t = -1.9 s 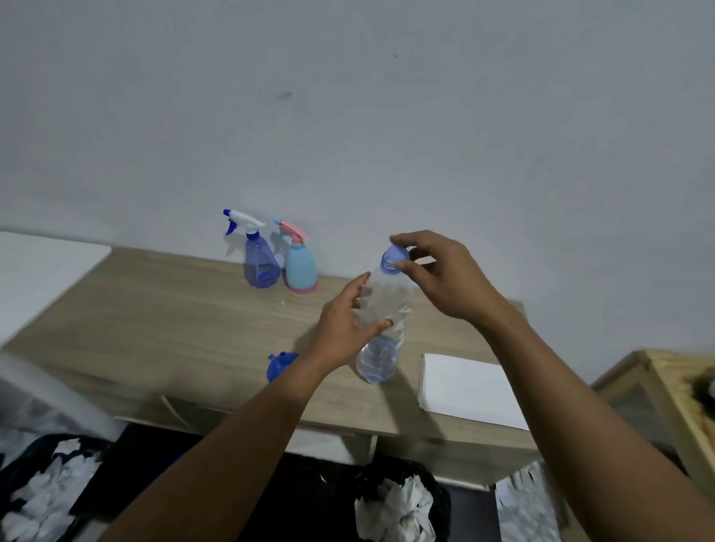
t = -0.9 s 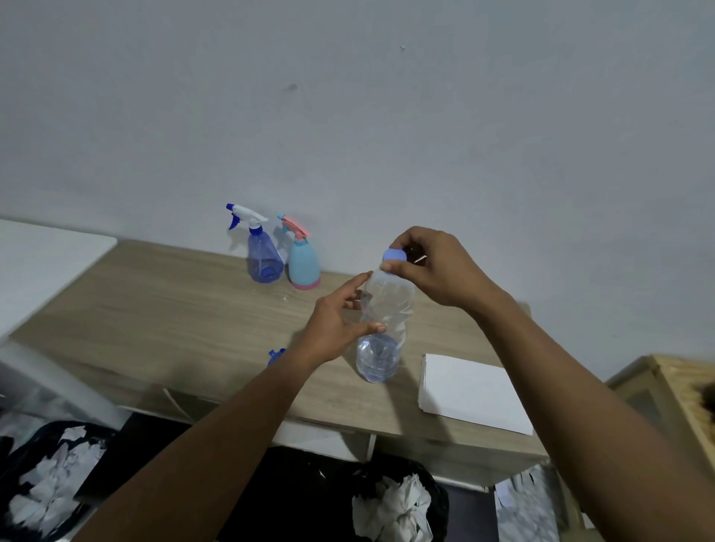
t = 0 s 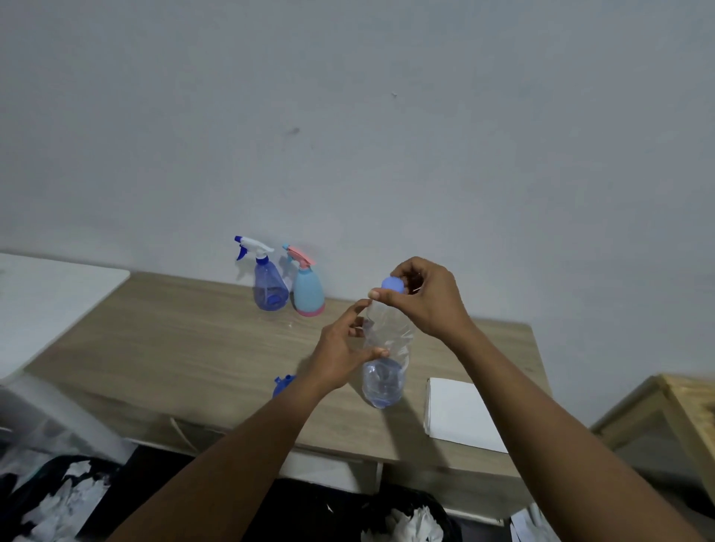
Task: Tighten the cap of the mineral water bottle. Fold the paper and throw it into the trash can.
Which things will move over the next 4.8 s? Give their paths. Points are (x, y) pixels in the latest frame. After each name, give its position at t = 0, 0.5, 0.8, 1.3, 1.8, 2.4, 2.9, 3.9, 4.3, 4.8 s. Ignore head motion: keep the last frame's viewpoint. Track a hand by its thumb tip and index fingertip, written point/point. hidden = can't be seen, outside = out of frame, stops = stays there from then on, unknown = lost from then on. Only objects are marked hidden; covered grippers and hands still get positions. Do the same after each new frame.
light blue bottle cap: (392, 285) (392, 285) (395, 285) (409, 290) (407, 271) (388, 218) (379, 214) stops
clear plastic water bottle: (388, 344) (387, 343) (388, 342) (392, 337) (389, 318) (383, 265) (376, 262) stops
small blue funnel: (283, 386) (283, 386) (283, 386) (293, 388) (310, 350) (345, 311) stops
white paper towel sheet: (466, 413) (466, 413) (466, 413) (466, 413) (466, 413) (466, 413) (466, 413) (481, 413) (483, 411) (447, 367)
left hand: (388, 351)/(372, 299) (388, 352)/(371, 302) (367, 366)/(349, 311) (305, 396)/(284, 375) (313, 358)/(303, 340) (344, 315)/(338, 300) (343, 324)/(329, 303) (440, 399)/(439, 393) (440, 388)/(438, 388) (406, 360)/(408, 351)
right hand: (373, 290)/(391, 282) (375, 291)/(403, 289) (402, 303)/(416, 286) (362, 384)/(390, 349) (358, 355)/(388, 335) (358, 303)/(387, 285) (370, 316)/(411, 294) (516, 416)/(520, 400) (527, 412)/(520, 401) (500, 367)/(506, 368)

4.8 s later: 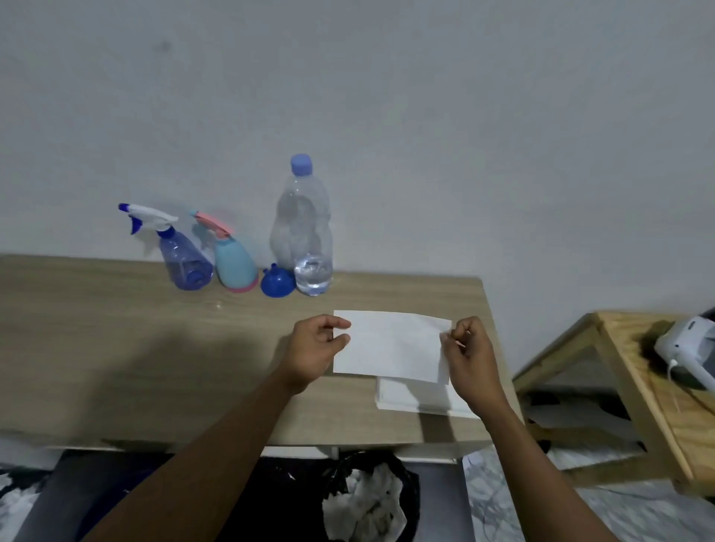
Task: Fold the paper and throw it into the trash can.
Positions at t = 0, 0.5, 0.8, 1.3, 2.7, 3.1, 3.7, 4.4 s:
white paper towel sheet: (391, 345) (156, 359) (125, 328) (127, 326) (301, 361) (295, 399) (178, 373) (78, 402)
left hand: (346, 341)/(347, 329) (116, 363)/(126, 340) (91, 341)/(98, 318) (114, 332)/(118, 312) (291, 371)/(284, 339) (280, 409)/(279, 370) (162, 386)/(164, 352) (54, 420)/(70, 388)
right hand: (448, 338)/(454, 339) (207, 370)/(209, 341) (171, 334)/(180, 306) (137, 327)/(159, 304) (311, 368)/(325, 340) (302, 413)/(324, 385) (188, 383)/(212, 354) (104, 405)/(114, 371)

